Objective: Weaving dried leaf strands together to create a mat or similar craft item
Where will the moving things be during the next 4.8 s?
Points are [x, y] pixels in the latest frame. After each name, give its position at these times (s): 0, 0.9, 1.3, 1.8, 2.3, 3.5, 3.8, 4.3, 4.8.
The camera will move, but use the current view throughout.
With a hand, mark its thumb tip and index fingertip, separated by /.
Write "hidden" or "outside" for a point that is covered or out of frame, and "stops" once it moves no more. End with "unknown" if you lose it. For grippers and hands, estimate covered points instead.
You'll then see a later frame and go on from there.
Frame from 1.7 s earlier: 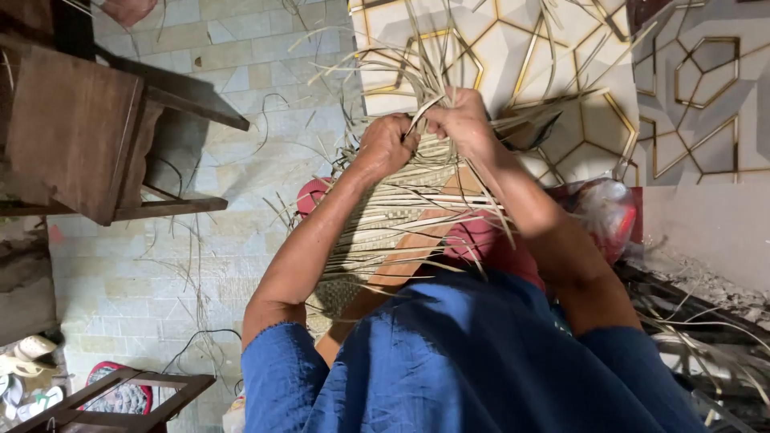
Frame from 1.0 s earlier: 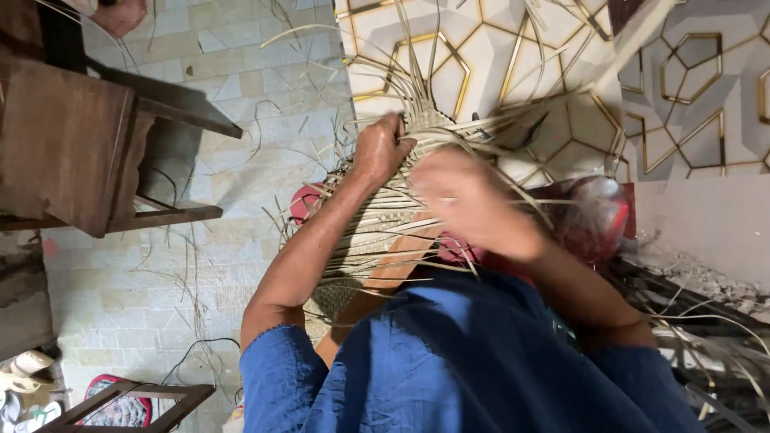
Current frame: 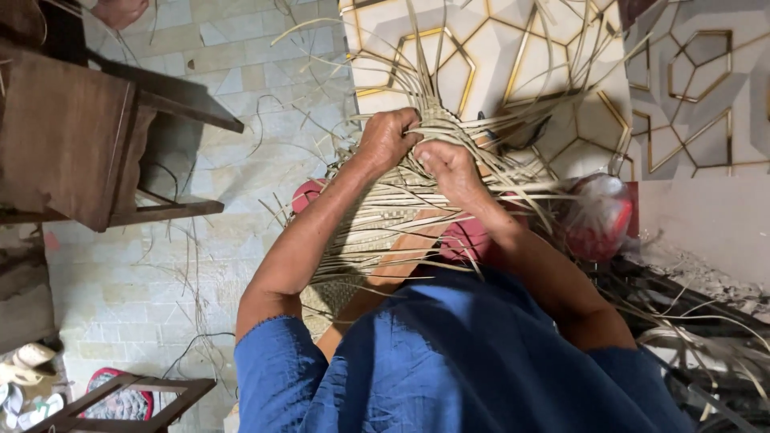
partly woven dried leaf mat: [381, 213] [384, 204] [385, 207] [384, 208] [390, 190] [371, 211] stops
left hand: [418, 137]/[415, 130] [375, 42]/[358, 59] [420, 136]/[409, 125] [419, 136]/[414, 129] [413, 113]/[405, 131] [393, 144]/[392, 139] [385, 148]/[389, 143] stops
right hand: [424, 154]/[411, 151] [448, 213]/[428, 191] [423, 195]/[434, 203] [417, 138]/[419, 112] [316, 235]/[312, 232] [412, 158]/[420, 149] [392, 166]/[402, 136] [388, 124]/[386, 123] [393, 135]/[383, 141]

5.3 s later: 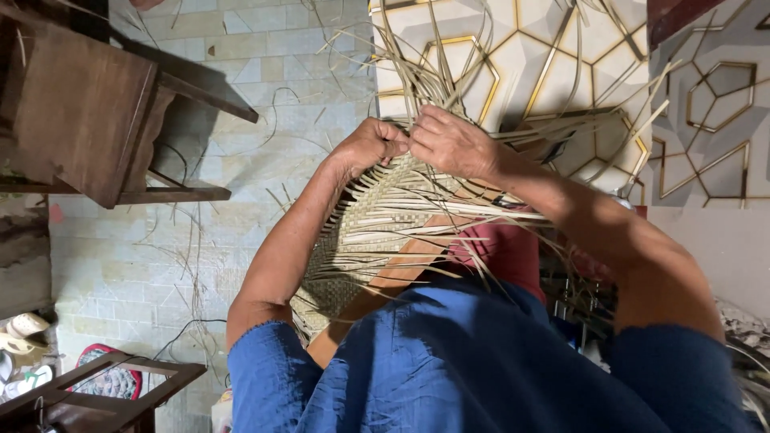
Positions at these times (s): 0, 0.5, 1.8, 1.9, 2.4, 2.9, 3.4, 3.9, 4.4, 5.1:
partly woven dried leaf mat: [380, 220] [381, 220] [386, 215] [385, 215] [388, 213] [390, 213] stops
left hand: [411, 149]/[410, 148] [412, 149]/[416, 146] [416, 140]/[414, 146] [418, 141]/[415, 146] [421, 148]/[415, 152] [424, 141]/[414, 150] [424, 144]/[415, 146] [424, 148]/[416, 150] [422, 144]/[419, 151] [434, 140]/[430, 144]
right hand: [409, 146]/[412, 142] [416, 147]/[422, 147] [429, 163]/[428, 157] [427, 164]/[427, 161] [438, 105]/[429, 100] [423, 167]/[431, 161] [434, 153]/[436, 153] [435, 124]/[433, 114] [438, 140]/[440, 131] [442, 151]/[446, 151]

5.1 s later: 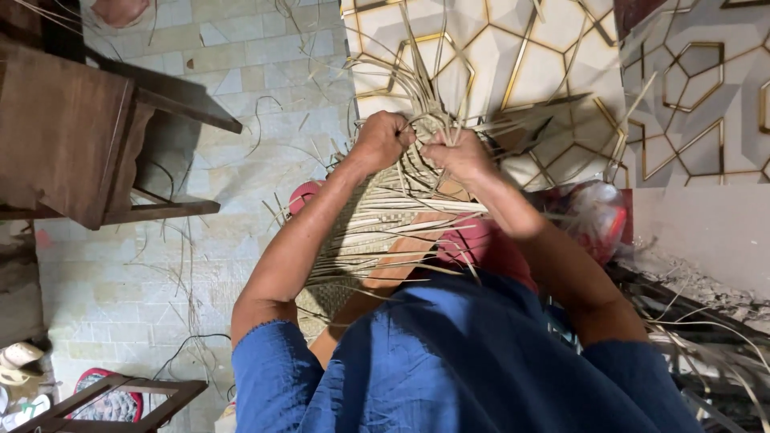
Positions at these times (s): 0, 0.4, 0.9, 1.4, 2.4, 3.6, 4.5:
left hand: [415, 139]/[411, 143] [418, 145]/[412, 147] [415, 133]/[417, 140] [422, 143]/[414, 139] [416, 126]/[396, 144] [364, 132]/[355, 146] [393, 137]/[395, 136]
right hand: [422, 149]/[427, 149] [435, 103]/[428, 78] [424, 144]/[424, 137] [443, 165]/[444, 151] [424, 202]/[429, 204] [379, 142]/[375, 134] [415, 161]/[425, 156]

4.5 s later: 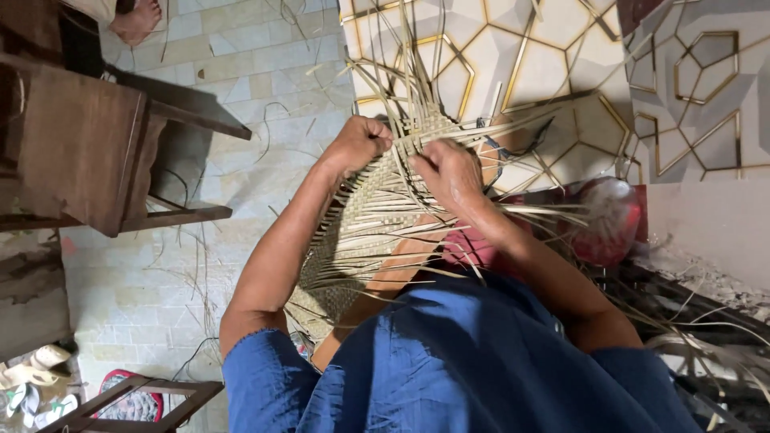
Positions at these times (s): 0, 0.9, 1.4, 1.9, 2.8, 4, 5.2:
left hand: [393, 142]/[395, 140] [390, 148]/[392, 144] [392, 151]/[391, 144] [395, 149]/[394, 142] [395, 144]/[393, 150] [407, 146]/[400, 151] [411, 139]/[399, 147]
right hand: [415, 165]/[425, 159] [392, 115]/[404, 112] [386, 145]/[387, 145] [391, 147]/[397, 147] [415, 133]/[409, 132] [412, 115]/[408, 105] [417, 139]/[420, 143]

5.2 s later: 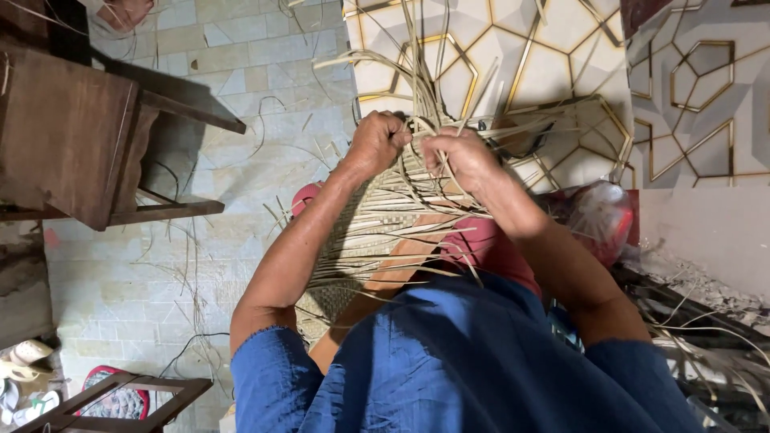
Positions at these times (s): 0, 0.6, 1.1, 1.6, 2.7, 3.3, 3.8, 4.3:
left hand: [414, 138]/[402, 146] [412, 140]/[408, 147] [418, 135]/[417, 142] [421, 142]/[412, 147] [427, 136]/[416, 133] [367, 14]/[361, 30] [425, 129]/[414, 122] [427, 135]/[424, 121]
right hand: [422, 139]/[425, 143] [424, 127]/[429, 123] [425, 126]/[434, 115] [434, 127]/[441, 133] [410, 187]/[403, 182] [462, 212]/[452, 213] [436, 208]/[434, 211] [430, 135]/[423, 114]

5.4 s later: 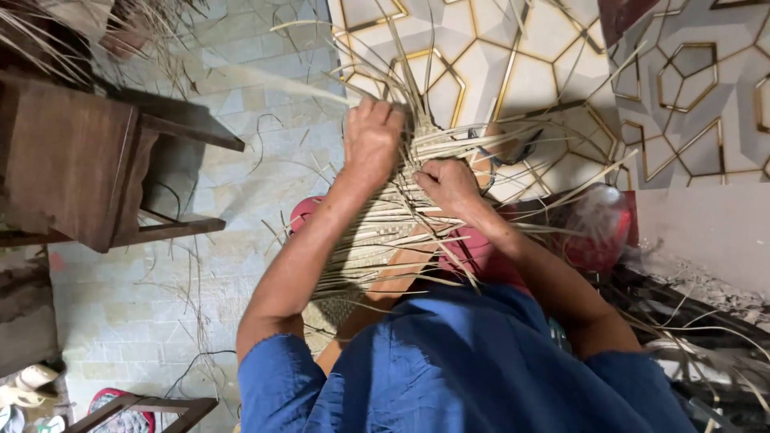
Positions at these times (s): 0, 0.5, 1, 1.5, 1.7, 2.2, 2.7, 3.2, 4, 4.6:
partly woven dried leaf mat: [381, 225] [380, 224] [369, 225] [368, 228] [366, 229] [366, 230] [364, 230] [367, 229] stops
left hand: [399, 122]/[400, 124] [403, 136]/[407, 139] [383, 151]/[387, 146] [378, 153]/[388, 154] [381, 154]/[386, 156] [387, 157]/[389, 151] [387, 154]/[387, 149] [392, 151]/[390, 154] [389, 145]/[387, 152] [394, 145]/[391, 149]
right hand: [416, 178]/[419, 181] [415, 181]/[416, 181] [410, 165]/[415, 161] [388, 152]/[382, 151] [385, 134]/[383, 134] [383, 146]/[381, 150] [385, 149]/[388, 147] [395, 146]/[401, 147] [397, 159]/[396, 157] [406, 153]/[404, 154]

